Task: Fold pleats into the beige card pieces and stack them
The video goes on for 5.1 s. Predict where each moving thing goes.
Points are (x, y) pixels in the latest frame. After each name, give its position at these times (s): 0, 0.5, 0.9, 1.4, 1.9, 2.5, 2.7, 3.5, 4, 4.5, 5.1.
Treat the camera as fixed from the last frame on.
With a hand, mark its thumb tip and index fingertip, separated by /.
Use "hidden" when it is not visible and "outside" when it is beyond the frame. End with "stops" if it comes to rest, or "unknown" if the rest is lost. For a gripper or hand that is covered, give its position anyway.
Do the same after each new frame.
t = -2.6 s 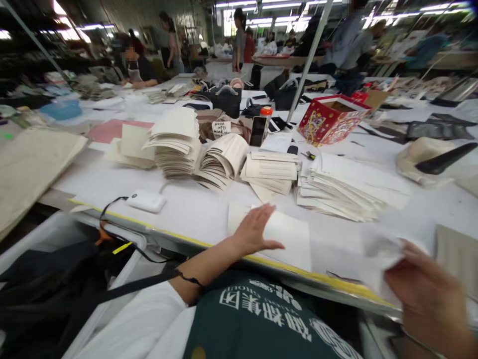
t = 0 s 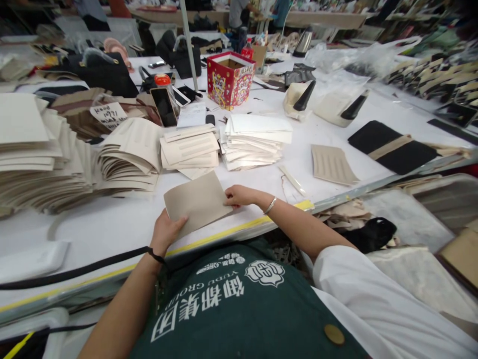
left hand: (188, 216)/(178, 206) (188, 214)/(179, 206) (189, 214)/(180, 205) (188, 219)/(179, 207) (180, 230)/(176, 217) (180, 231)/(175, 218) (181, 232)/(176, 217) (183, 235)/(196, 224) (205, 222)/(215, 215) (220, 219)/(229, 214) (224, 215)/(229, 212)
right hand: (227, 205)/(230, 206) (227, 203)/(231, 205) (229, 203)/(231, 205) (229, 203)/(231, 205) (227, 206)/(231, 208) (227, 206)/(231, 208) (227, 207)/(231, 208) (227, 205)/(231, 206) (228, 205)/(230, 206) (226, 204)/(231, 204) (225, 196)/(229, 194)

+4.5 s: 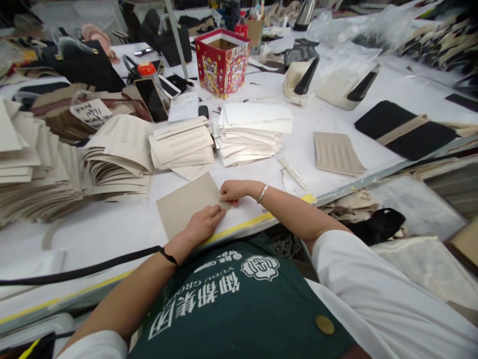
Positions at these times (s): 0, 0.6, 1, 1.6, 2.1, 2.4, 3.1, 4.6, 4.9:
left hand: (217, 220)/(226, 213) (221, 215)/(226, 211) (221, 216)/(228, 208) (224, 214)/(227, 209) (224, 204)/(221, 204) (223, 205)/(221, 202) (221, 203)/(218, 200) (219, 212)/(220, 203) (222, 216)/(220, 205)
right hand: (222, 203)/(228, 203) (220, 195)/(225, 192) (219, 193)/(225, 193) (220, 193)/(224, 192) (220, 192)/(220, 191) (216, 187)/(217, 187) (215, 183)/(214, 183) (230, 206)/(224, 202) (230, 202)/(225, 201)

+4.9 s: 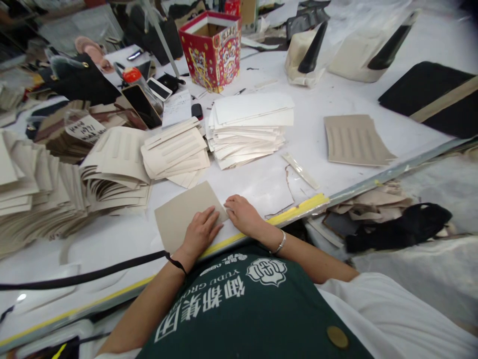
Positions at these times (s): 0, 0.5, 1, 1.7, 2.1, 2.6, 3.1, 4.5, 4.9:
beige card sheet with white back: (190, 215) (187, 217) (187, 218) (187, 216) (191, 214) (195, 212) (187, 210) (191, 227) (193, 225)
left hand: (220, 225)/(218, 214) (221, 225)/(219, 216) (220, 225)/(219, 217) (221, 225)/(221, 216) (221, 224)/(222, 215) (223, 225)/(226, 219) (204, 230)/(208, 220) (199, 237)/(194, 222) (198, 241)/(183, 221)
right hand: (228, 211)/(223, 209) (226, 214)/(223, 212) (229, 215)/(223, 213) (227, 214)/(219, 211) (226, 208)/(219, 206) (243, 217)/(236, 214) (214, 217)/(208, 222) (221, 230)/(217, 213) (208, 229)/(209, 206)

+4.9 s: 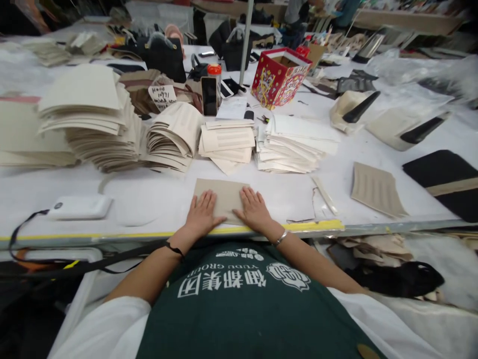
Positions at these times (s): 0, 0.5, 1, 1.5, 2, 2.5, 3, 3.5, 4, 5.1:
beige card sheet with white back: (222, 201) (218, 200) (219, 193) (220, 190) (220, 189) (221, 184) (222, 180) (220, 182) (224, 185) (232, 190)
cream flat creasing tool: (325, 195) (325, 195) (325, 195) (325, 195) (325, 195) (325, 195) (325, 195) (325, 195) (325, 195) (314, 178)
left hand: (222, 216)/(214, 196) (219, 232)/(225, 225) (203, 219)/(205, 216) (220, 212)/(214, 207) (218, 203)/(212, 198) (218, 192)/(217, 189) (208, 184)/(204, 186) (219, 186)/(218, 181) (227, 186)/(226, 177) (214, 197)/(208, 180)
right hand: (235, 210)/(241, 192) (233, 229)/(224, 223) (241, 217)/(235, 213) (230, 210)/(229, 207) (229, 201)/(230, 200) (230, 190)/(227, 189) (232, 186)/(233, 187) (228, 184)/(227, 182) (247, 187)/(241, 180) (320, 184)/(322, 179)

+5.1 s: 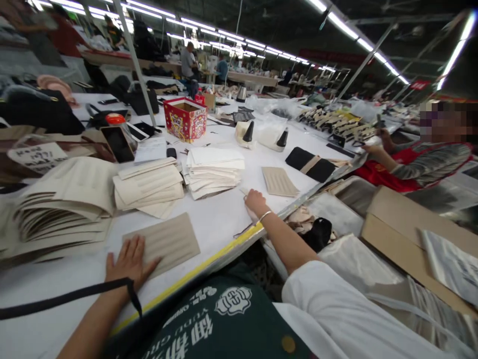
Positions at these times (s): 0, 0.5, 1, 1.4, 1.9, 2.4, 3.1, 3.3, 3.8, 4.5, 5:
beige card sheet with white back: (161, 245) (161, 245) (162, 247) (150, 260) (140, 268) (140, 274) (147, 284) (149, 280) (143, 277) (146, 281) (145, 285)
cream flat creasing tool: (245, 192) (219, 213) (192, 204) (186, 227) (140, 222) (168, 241) (208, 225) (195, 225) (186, 225) (166, 228) (158, 234)
left hand: (157, 256)/(144, 238) (166, 257)/(153, 242) (167, 254)/(153, 240) (136, 268)/(140, 249) (137, 270)/(142, 251) (136, 271)/(140, 252) (180, 284)/(183, 259) (171, 269)/(159, 249) stops
right hand: (249, 197)/(249, 192) (223, 190)/(218, 200) (189, 208)/(189, 214) (177, 215)/(180, 219) (132, 220)/(136, 226) (166, 231)/(167, 242) (201, 233)/(201, 230) (184, 237)/(185, 238) (176, 233)/(177, 236) (160, 238)/(160, 241) (155, 242)/(155, 244)

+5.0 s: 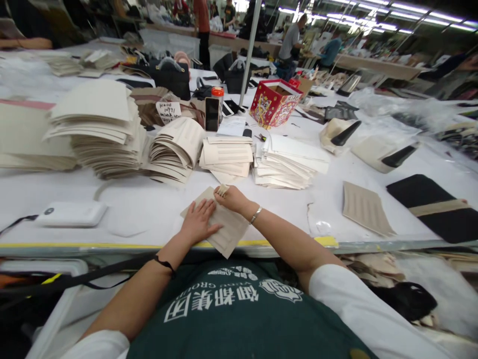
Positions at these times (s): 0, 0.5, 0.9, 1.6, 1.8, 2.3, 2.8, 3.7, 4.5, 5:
beige card sheet with white back: (217, 221) (220, 226) (220, 226) (220, 223) (220, 223) (219, 221) (217, 222) (222, 219) (223, 214) (224, 216)
cream flat creasing tool: (222, 191) (227, 204) (248, 214) (241, 203) (216, 197) (220, 199) (222, 210) (248, 225) (208, 211) (213, 212)
left hand: (220, 224)/(216, 204) (218, 233)/(215, 206) (209, 230)/(200, 207) unknown
right hand: (218, 196)/(216, 198) (220, 205)/(218, 206) (239, 217)/(238, 221) (230, 212)/(229, 215) (211, 203)/(210, 203) (213, 208)/(210, 208) (213, 213)/(211, 213) (232, 231)/(230, 232) (203, 217)/(201, 217) (207, 221)/(205, 221)

